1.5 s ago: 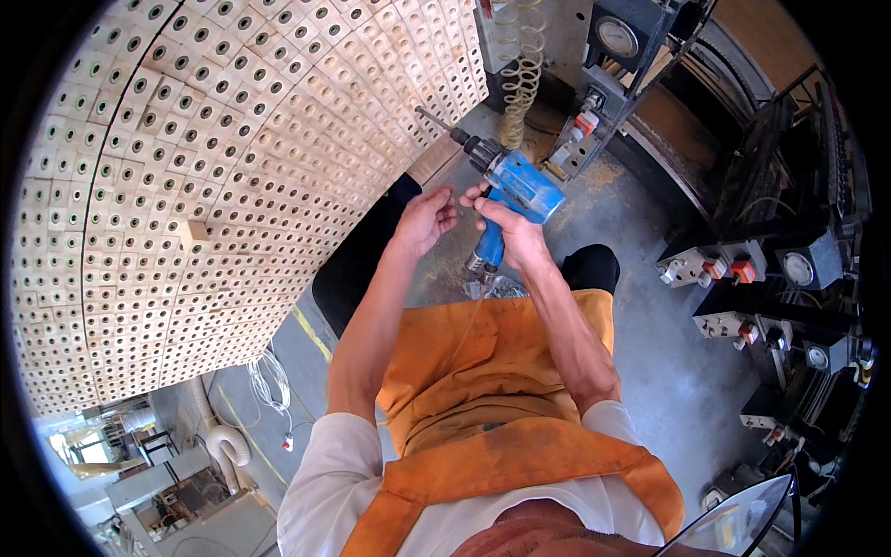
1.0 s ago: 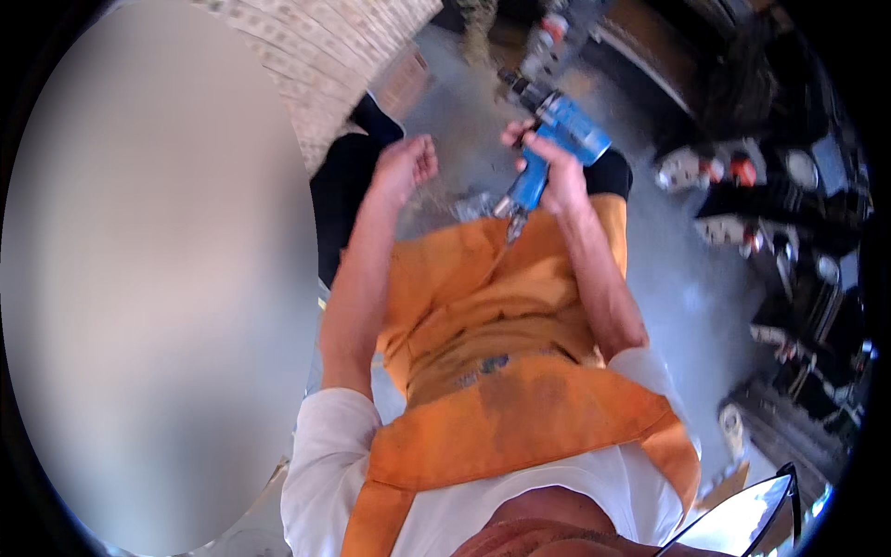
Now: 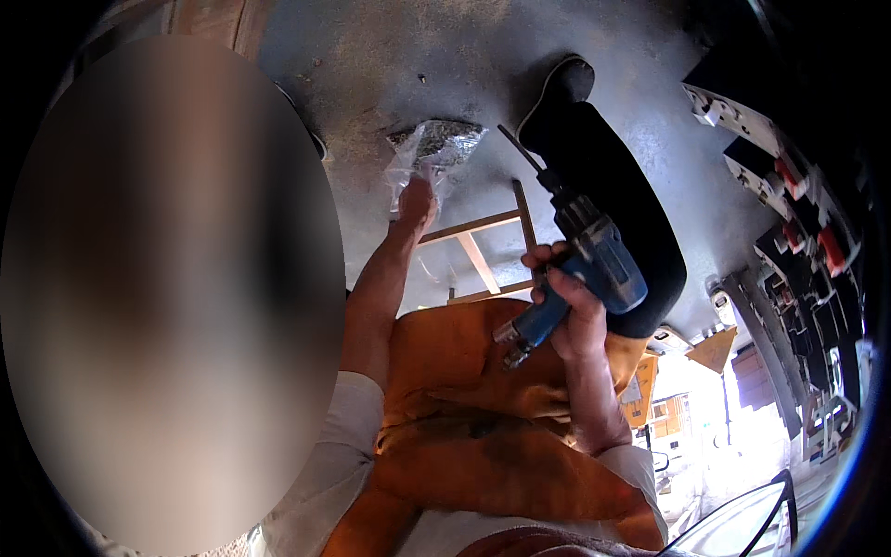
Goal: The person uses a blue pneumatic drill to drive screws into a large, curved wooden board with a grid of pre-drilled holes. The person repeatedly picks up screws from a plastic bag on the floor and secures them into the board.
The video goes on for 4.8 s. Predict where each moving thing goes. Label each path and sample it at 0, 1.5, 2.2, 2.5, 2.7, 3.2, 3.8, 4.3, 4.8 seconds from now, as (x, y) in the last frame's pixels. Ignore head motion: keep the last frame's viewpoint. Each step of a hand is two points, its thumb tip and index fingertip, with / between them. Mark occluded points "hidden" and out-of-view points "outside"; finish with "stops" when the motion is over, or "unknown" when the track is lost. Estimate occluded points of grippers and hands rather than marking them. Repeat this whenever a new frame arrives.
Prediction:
blue pneumatic drill: (596, 258) (583, 233) (593, 242) (588, 232) (580, 234) (578, 243) (570, 255) (603, 284) (610, 313)
handful of brass screws: hidden (427, 139) (419, 239) (422, 536) (424, 494) (437, 427) (450, 423) (425, 419) (401, 408)
left hand: (428, 197)/(423, 187) (437, 140)/(423, 131) (423, 216)/(441, 226) (384, 553)/(459, 530) (398, 498)/(461, 500) (443, 421)/(457, 416) (454, 414)/(468, 413) (426, 420)/(440, 408) (401, 401)/(418, 396)
right hand: (556, 275)/(556, 247) (542, 259)/(548, 233) (554, 261)/(553, 233) (547, 241)/(550, 222) (536, 244)/(540, 224) (535, 249)/(537, 231) (530, 260)/(532, 251) (546, 290)/(548, 269) (571, 318)/(576, 294)

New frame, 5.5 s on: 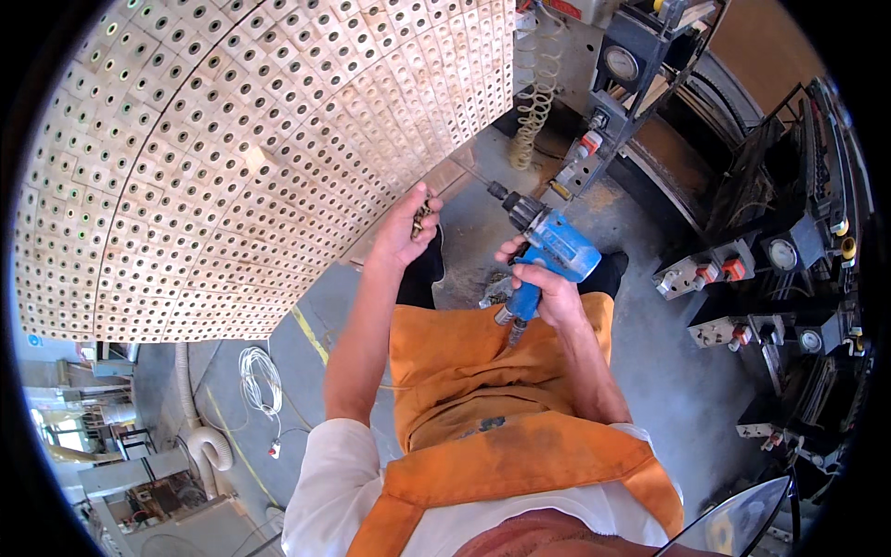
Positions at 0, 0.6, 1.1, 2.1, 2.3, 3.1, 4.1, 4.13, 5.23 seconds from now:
blue pneumatic drill: (554, 240) (576, 226) (537, 215) (526, 194) (530, 193) (544, 199) (518, 210) (517, 218) (530, 198)
handful of brass screws: (420, 219) (450, 175) (452, 162) (445, 200) (436, 191) (446, 146) (428, 199) (425, 196) (440, 147)
left hand: (421, 185)/(431, 195) (456, 144)/(467, 150) (449, 134)/(462, 132) (446, 177)/(461, 176) (437, 165)/(450, 162) (445, 118)/(461, 119) (431, 178)/(442, 176) (427, 173)/(439, 172) (439, 120)/(452, 113)
right hand: (522, 265)/(519, 238) (541, 242)/(537, 227) (505, 227)/(502, 211) (495, 204)/(493, 194) (499, 203)/(497, 192) (510, 206)/(509, 194) (491, 221)/(491, 205) (492, 226)/(491, 210) (496, 205)/(495, 195)

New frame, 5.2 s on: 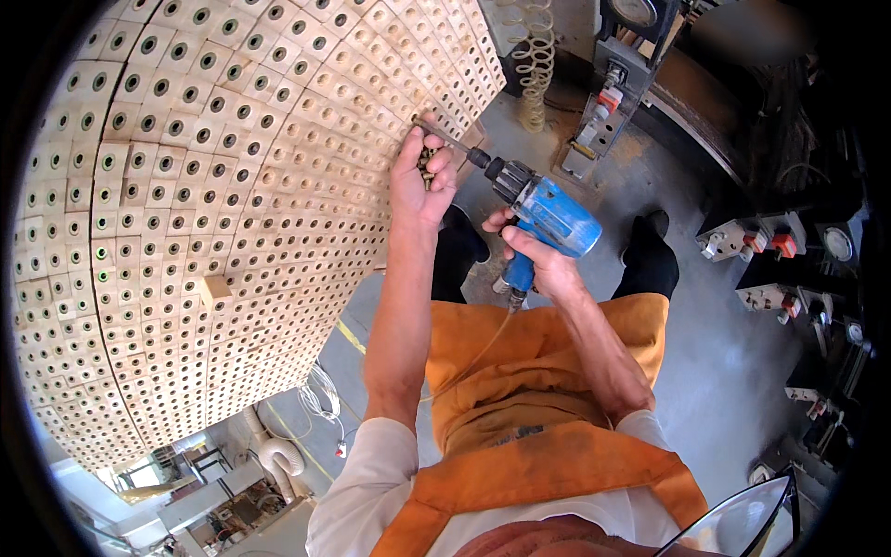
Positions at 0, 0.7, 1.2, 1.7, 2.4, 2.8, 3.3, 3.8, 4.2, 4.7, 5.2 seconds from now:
blue pneumatic drill: (548, 212) (564, 197) (558, 184) (582, 191) (584, 184) (566, 170) (603, 200) (609, 204) (612, 204) (590, 163) (583, 157)
handful of brass screws: (426, 164) (446, 151) (455, 195) (434, 166) (455, 133) (464, 176) (456, 167) (454, 150) (469, 143) (466, 125) (472, 158)
left hand: (417, 130)/(431, 117) (431, 111)/(446, 106) (451, 163)/(467, 160) (427, 133)/(445, 127) (442, 98)/(461, 95) (463, 144)/(476, 144) (446, 127)/(471, 132) (451, 107)/(468, 110) (469, 102)/(486, 112) (456, 89)/(471, 83) (470, 127)/(484, 126)
right hand: (508, 230)/(505, 212) (523, 212)/(521, 196) (516, 202)/(514, 188) (539, 211)/(535, 193) (543, 202)/(540, 187) (526, 189)/(523, 174) (562, 217)/(558, 197) (568, 225)/(564, 203) (570, 219)/(565, 200) (550, 181)/(548, 166) (541, 177)/(536, 161)

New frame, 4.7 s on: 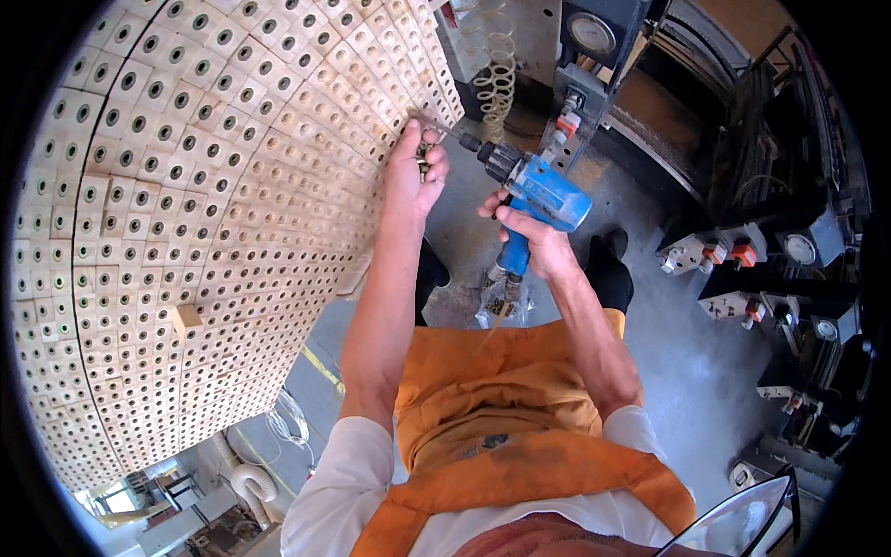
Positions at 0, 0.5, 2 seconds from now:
blue pneumatic drill: (542, 191) (535, 185) (565, 238)
handful of brass screws: (423, 156) (429, 187) hidden
left hand: (414, 120)/(429, 114) (427, 158)/(440, 156) (457, 121)/(463, 146)
right hand: (502, 209)/(501, 195) (493, 206)/(489, 190) (528, 251)/(527, 231)

